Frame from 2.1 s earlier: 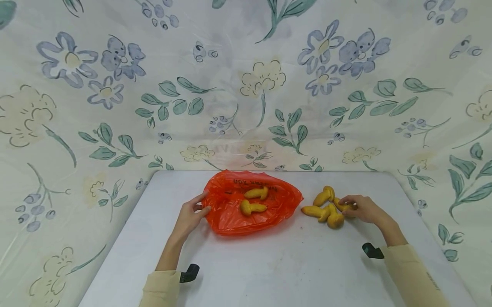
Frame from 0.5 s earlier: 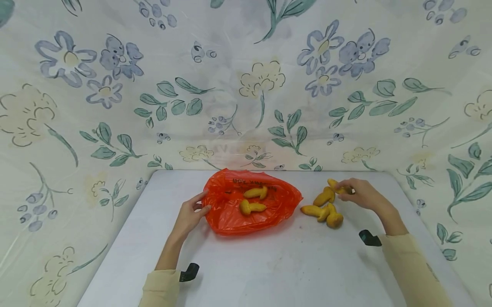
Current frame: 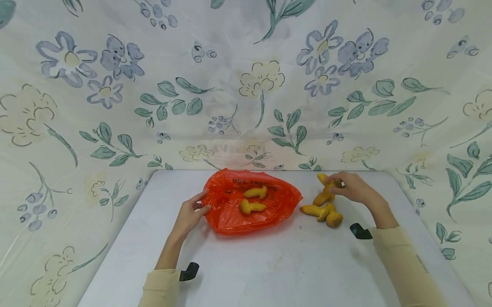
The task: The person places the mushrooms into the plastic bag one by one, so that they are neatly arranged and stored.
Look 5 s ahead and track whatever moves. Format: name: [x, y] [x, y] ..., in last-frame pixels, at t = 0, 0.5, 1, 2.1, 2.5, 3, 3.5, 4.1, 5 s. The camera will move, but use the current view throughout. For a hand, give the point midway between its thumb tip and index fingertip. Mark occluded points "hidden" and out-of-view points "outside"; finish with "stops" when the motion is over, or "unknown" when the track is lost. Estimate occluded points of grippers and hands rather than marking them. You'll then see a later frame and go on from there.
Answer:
yellow mushroom with brown cap: [328, 182] [315, 177] [301, 176] [279, 178] [272, 182] [269, 187] [266, 193] [264, 199] [261, 200]
right hand: [312, 187] [300, 183] [287, 182] [265, 185] [261, 189] [258, 193] [254, 198] [252, 203] [249, 203]

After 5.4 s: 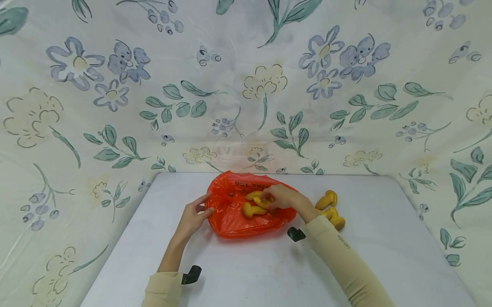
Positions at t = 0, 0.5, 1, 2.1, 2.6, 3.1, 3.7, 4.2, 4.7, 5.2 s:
right hand: [251, 203] [251, 202] [255, 197] [271, 194] [281, 196] [292, 197] [302, 201] [309, 208] [311, 214] [314, 216]

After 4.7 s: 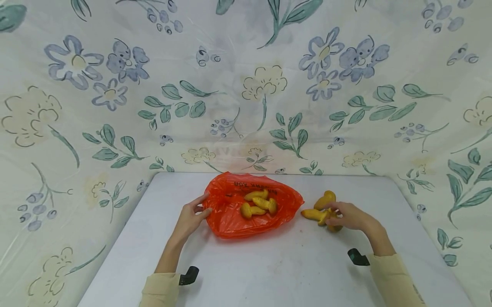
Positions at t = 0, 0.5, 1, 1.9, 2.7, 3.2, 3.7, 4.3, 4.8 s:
yellow mushroom with brown cap: [334, 220] [336, 219] [336, 219] [336, 219] [337, 219] [337, 218] [337, 213] [333, 206] [327, 199]
right hand: [310, 215] [313, 217] [314, 217] [315, 218] [315, 219] [315, 218] [315, 213] [311, 205] [307, 200]

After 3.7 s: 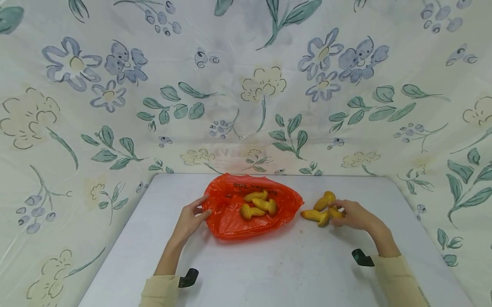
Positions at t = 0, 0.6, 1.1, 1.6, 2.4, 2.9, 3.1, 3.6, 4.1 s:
yellow mushroom with brown cap: [337, 214] [333, 207] [327, 200] [319, 194] [297, 190] [282, 191] [277, 192] [270, 195] [259, 202]
right hand: [315, 214] [311, 206] [307, 201] [298, 196] [277, 192] [263, 195] [259, 196] [254, 198] [245, 203]

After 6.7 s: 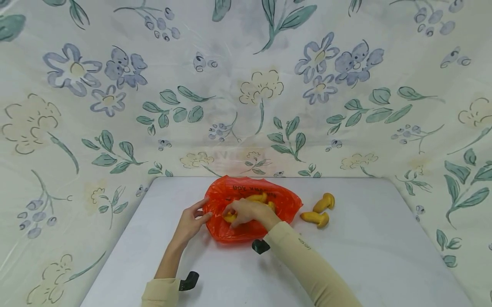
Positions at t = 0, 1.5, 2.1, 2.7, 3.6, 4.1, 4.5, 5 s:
right hand: [215, 221] [225, 217] [241, 210] [259, 207] [286, 202] [296, 206] [301, 213] [301, 217]

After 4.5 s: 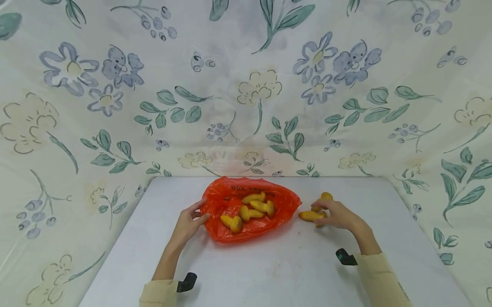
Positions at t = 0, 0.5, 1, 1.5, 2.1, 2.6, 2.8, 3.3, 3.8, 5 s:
yellow mushroom with brown cap: [312, 217] [313, 217] [313, 216] [312, 216] [312, 217] [313, 214] [314, 210] [311, 195] [304, 188] [278, 182]
right hand: [299, 213] [299, 217] [300, 217] [300, 218] [300, 218] [302, 216] [303, 212] [300, 197] [292, 190] [266, 184]

